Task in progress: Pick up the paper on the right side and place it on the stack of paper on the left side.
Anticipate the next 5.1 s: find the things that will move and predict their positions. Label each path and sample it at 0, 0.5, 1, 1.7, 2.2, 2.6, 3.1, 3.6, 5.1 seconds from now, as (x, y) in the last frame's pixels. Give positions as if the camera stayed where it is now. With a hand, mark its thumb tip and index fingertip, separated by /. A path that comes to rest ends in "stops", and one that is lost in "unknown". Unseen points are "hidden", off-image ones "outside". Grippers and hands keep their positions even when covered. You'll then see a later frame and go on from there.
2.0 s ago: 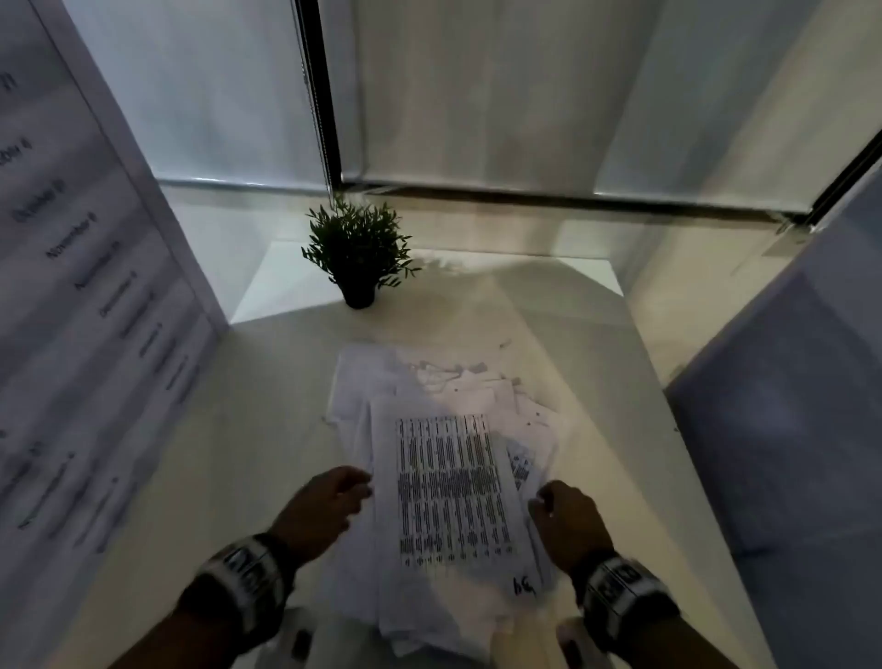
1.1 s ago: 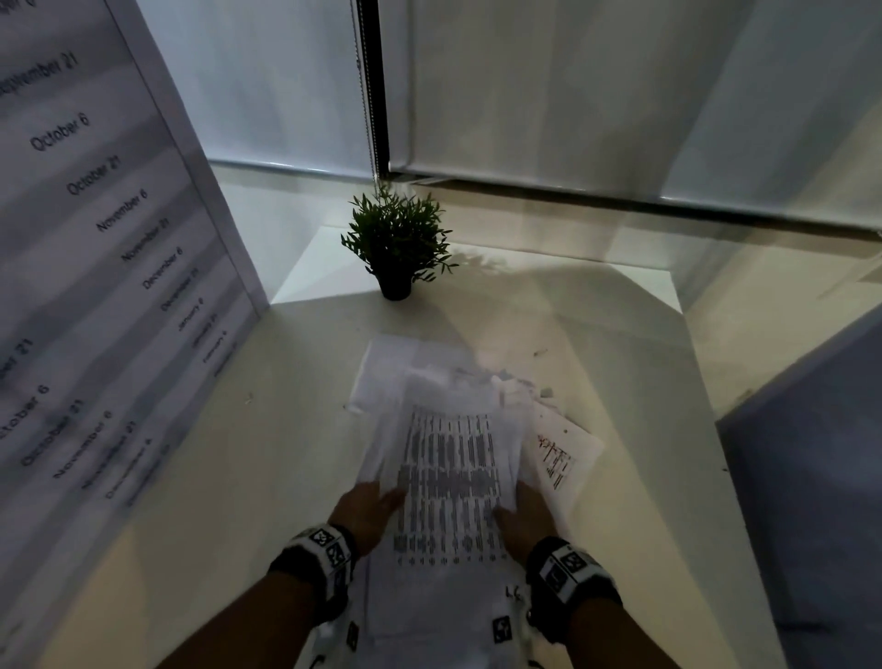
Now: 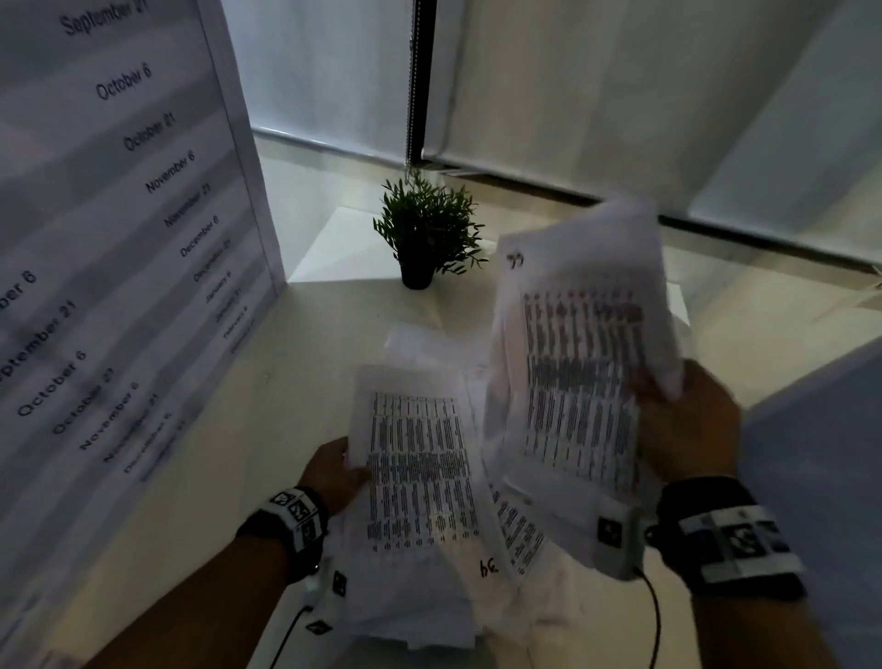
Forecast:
stack of printed papers: (413, 497) (382, 574) (423, 492) (347, 451) (356, 452) (375, 473) (374, 496) (346, 463) (377, 501)
printed sheets with handwritten number: (579, 372) (489, 408) hidden hidden hidden hidden hidden hidden hidden
printed table sheets: hidden hidden (543, 453) (501, 474) (500, 463) (538, 404) (414, 467) hidden hidden
printed sheets marked Admin: hidden hidden hidden hidden hidden (492, 523) (492, 523) (488, 470) (446, 470)
left hand: (380, 466)/(373, 447) (367, 450)/(371, 453) (383, 451)/(348, 443) (289, 439)/(288, 427) (294, 444)/(297, 434) (325, 459)/(323, 450) (344, 423)/(327, 436) (289, 453)/(272, 431) (331, 444)/(324, 439)
right hand: (642, 377)/(652, 392) (546, 384)/(560, 395) (476, 482)/(479, 443) (505, 498)/(568, 460) (515, 470)/(559, 443) (591, 398)/(602, 412) (450, 444)/(457, 449) (492, 484)/(547, 464) (479, 470)/(491, 450)

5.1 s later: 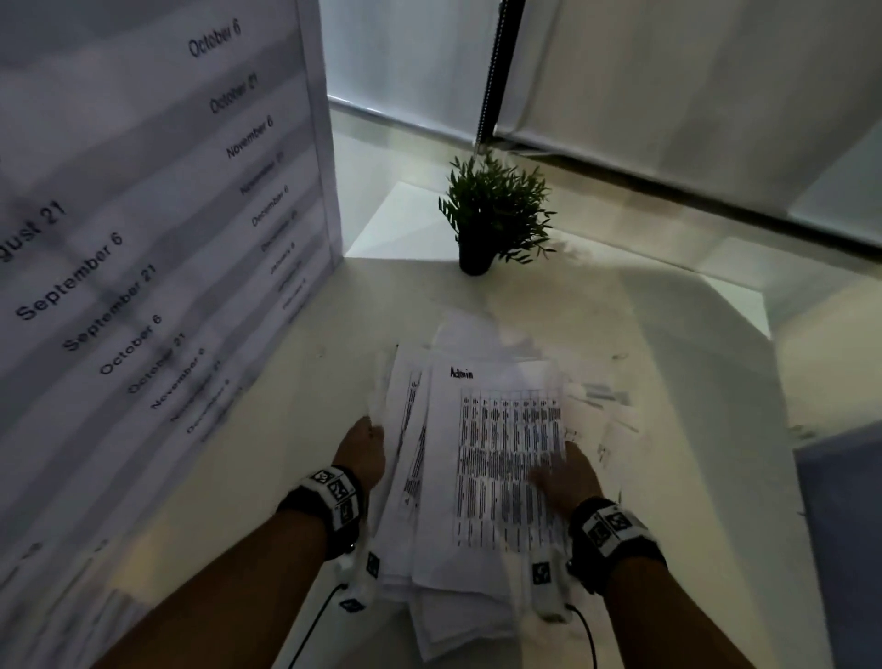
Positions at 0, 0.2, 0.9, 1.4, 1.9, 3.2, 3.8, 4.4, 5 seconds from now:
stack of printed papers: (420, 490) (440, 479) (457, 473) (459, 473) (466, 489) (468, 469) (462, 466) (441, 451) (425, 425)
printed sheets marked I.T: hidden hidden hidden hidden hidden hidden (569, 438) (552, 453) (578, 446)
left hand: (380, 427)/(372, 420) (397, 449)/(385, 421) (393, 427)/(381, 418) (388, 427)/(372, 420) (389, 422)/(368, 420) (373, 400)/(382, 419) (408, 416)/(369, 408) (386, 429)/(369, 407) (368, 418)/(362, 402)
right hand: (528, 473)/(541, 452) (529, 427)/(558, 407) (491, 456)/(528, 438) (522, 450)/(540, 438) (544, 453)/(542, 439) (547, 431)/(543, 444) (514, 432)/(533, 419) (516, 481)/(600, 481) (605, 462)/(612, 467)

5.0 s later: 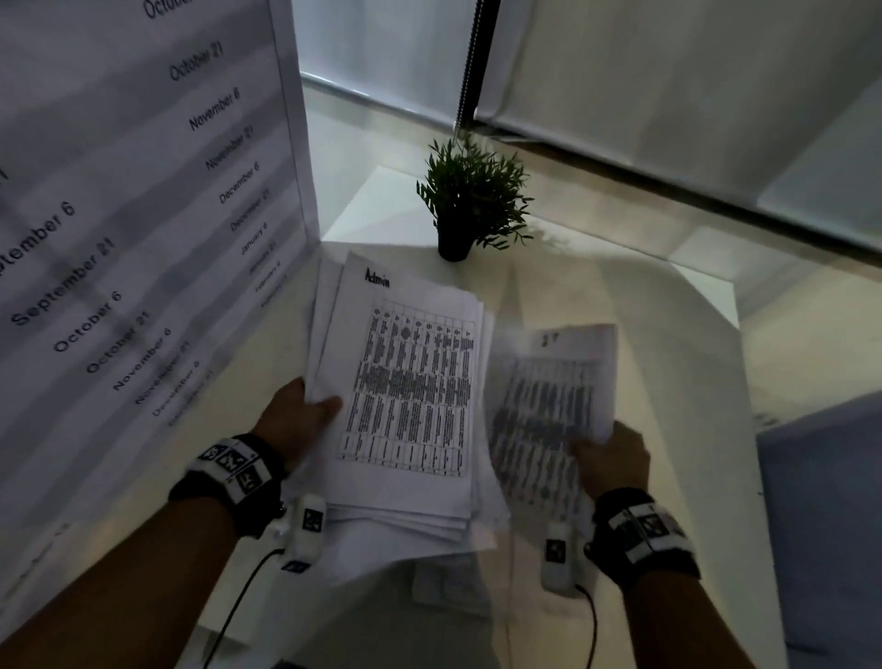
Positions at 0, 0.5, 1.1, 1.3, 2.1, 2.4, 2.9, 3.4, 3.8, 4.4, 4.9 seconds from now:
stack of printed papers: (400, 407) (399, 486) (434, 446) (437, 444) (395, 418) (375, 413) (401, 424) (401, 451) (369, 454) (418, 459) (393, 443)
printed sheets marked I.T: (549, 428) (538, 371) hidden hidden hidden hidden hidden hidden hidden hidden hidden
printed sheets marked I.T: hidden hidden (555, 432) (555, 432) (534, 449) (536, 466) (559, 467) (615, 337) (477, 448) hidden hidden
printed sheets marked I.T: hidden hidden hidden hidden hidden hidden hidden (529, 544) (529, 544) (529, 544) (518, 462)
left hand: (342, 400)/(336, 384) (381, 427)/(370, 407) (381, 398)/(354, 399) (391, 404)/(351, 404) (350, 400)/(347, 386) (328, 398)/(323, 382) (355, 406)/(353, 391) (363, 416)/(359, 402) (364, 414)/(358, 407) (358, 396)/(344, 398) (346, 411)/(326, 394)
right hand: (574, 443)/(581, 447) (579, 380)/(595, 374) (506, 445)/(532, 423) (489, 461)/(536, 435) (515, 478)/(580, 476) (575, 481)/(578, 494) (608, 485)/(613, 495) (676, 357)/(688, 365) (518, 455)/(539, 456) (483, 433)/(506, 411) (533, 473)/(568, 471)

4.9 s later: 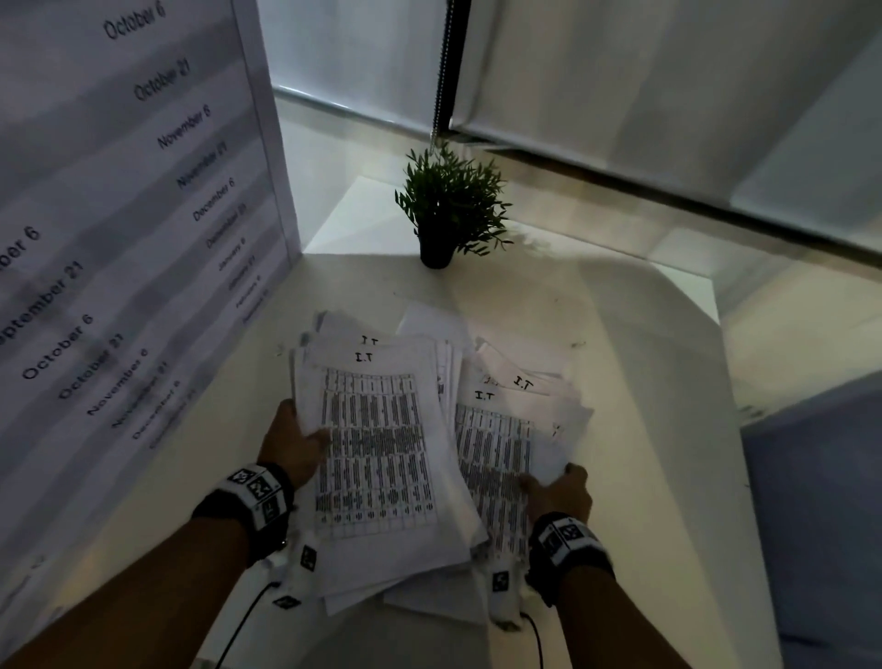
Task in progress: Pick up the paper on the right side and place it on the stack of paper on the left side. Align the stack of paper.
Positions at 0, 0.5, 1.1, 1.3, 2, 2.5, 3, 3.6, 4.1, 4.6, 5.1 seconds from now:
stack of printed papers: (379, 455) (377, 461) (379, 464) (377, 461) (375, 462) (372, 461) (382, 462) (377, 454) (373, 459) (385, 457) (384, 488)
printed sheets marked I.T: (503, 469) (517, 478) (512, 458) (509, 453) (507, 463) (564, 340) (392, 435) hidden hidden hidden hidden
printed sheets marked I.T: hidden hidden hidden hidden hidden (505, 522) (505, 522) (511, 436) (504, 442) (613, 356) (454, 457)
left hand: (330, 425)/(309, 408) (328, 428)/(310, 408) (330, 429)/(310, 410) (328, 429)/(306, 408) (326, 430)/(305, 410) (324, 430)/(304, 411) (305, 420)/(303, 411) (321, 434)/(301, 423) (316, 436)/(295, 422) (334, 432)/(324, 414) (353, 416)/(358, 438)
right hand: (522, 478)/(557, 474) (538, 483)/(607, 480) (521, 468)/(558, 473) (528, 472)/(542, 476) (520, 475)/(547, 477) (629, 331)/(638, 359) (472, 418)/(482, 401) (525, 457)/(588, 460) (524, 453)/(538, 461) (643, 342)/(668, 326) (500, 443)/(515, 435)

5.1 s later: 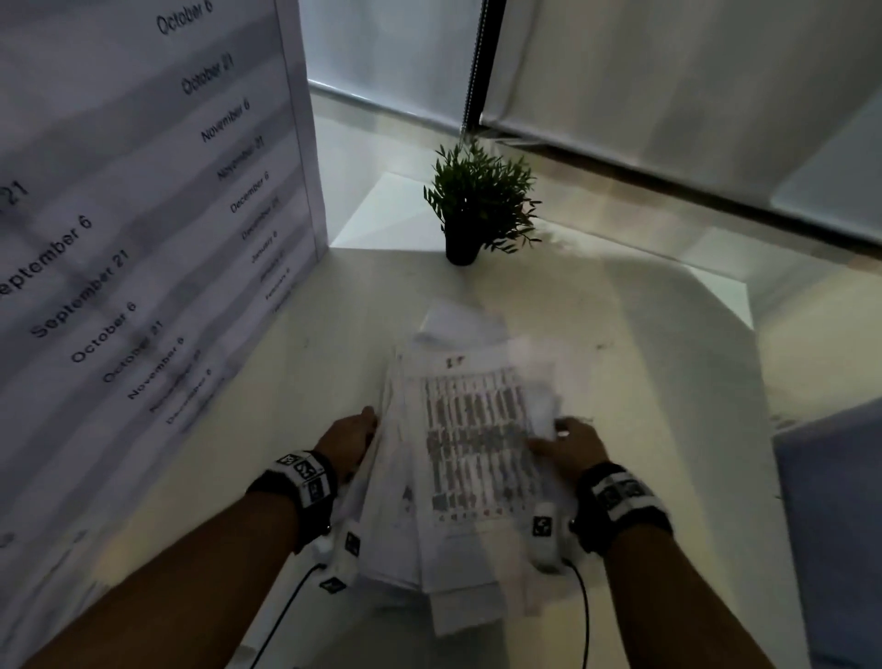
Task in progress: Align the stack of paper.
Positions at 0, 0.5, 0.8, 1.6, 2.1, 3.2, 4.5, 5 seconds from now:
stack of printed papers: (407, 483) (457, 476) (452, 481) (448, 484) (447, 488) (454, 478) (465, 487) (457, 491)
left hand: (378, 410)/(382, 432) (408, 439)/(369, 416) (415, 430)/(370, 402) (414, 417)/(375, 390) (425, 408)/(383, 374) (402, 384)/(396, 409) (403, 370)/(399, 383) (425, 378)/(410, 371)
right hand: (525, 443)/(539, 435) (529, 488)/(537, 479) (531, 470)/(542, 475) (513, 465)/(529, 466) (530, 430)/(561, 405) (522, 422)/(543, 416) (529, 437)/(530, 425) (521, 437)/(529, 426)

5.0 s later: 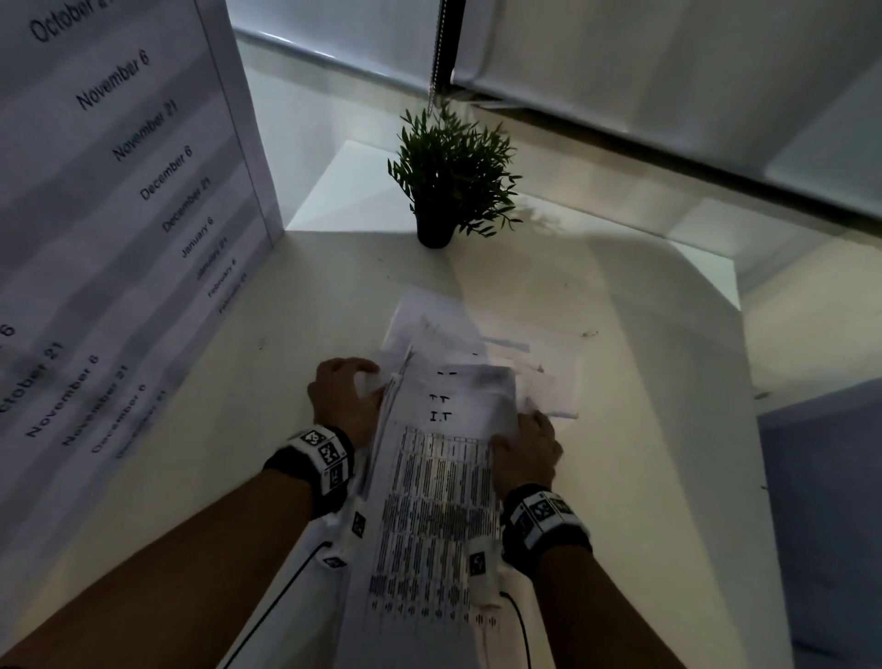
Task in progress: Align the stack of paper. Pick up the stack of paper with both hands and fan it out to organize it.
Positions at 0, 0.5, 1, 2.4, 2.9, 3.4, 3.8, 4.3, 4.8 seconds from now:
stack of printed papers: (434, 503) (436, 509) (415, 476) (430, 487) (439, 497) (484, 381) (480, 441) (490, 466) (486, 447)
left hand: (395, 383)/(379, 374) (403, 444)/(403, 421) (360, 400)/(359, 376) (388, 397)/(382, 408) (405, 421)/(365, 395) (386, 370)/(392, 350) (390, 406)/(355, 361) (395, 405)/(385, 353) (408, 357)/(393, 334)
right hand: (502, 440)/(511, 426) (505, 436)/(514, 426) (540, 418)/(548, 418) (517, 422)/(522, 413) (475, 459)/(517, 430) (538, 416)/(555, 412) (549, 449)/(589, 406) (623, 417)/(641, 391) (577, 416)/(631, 377)

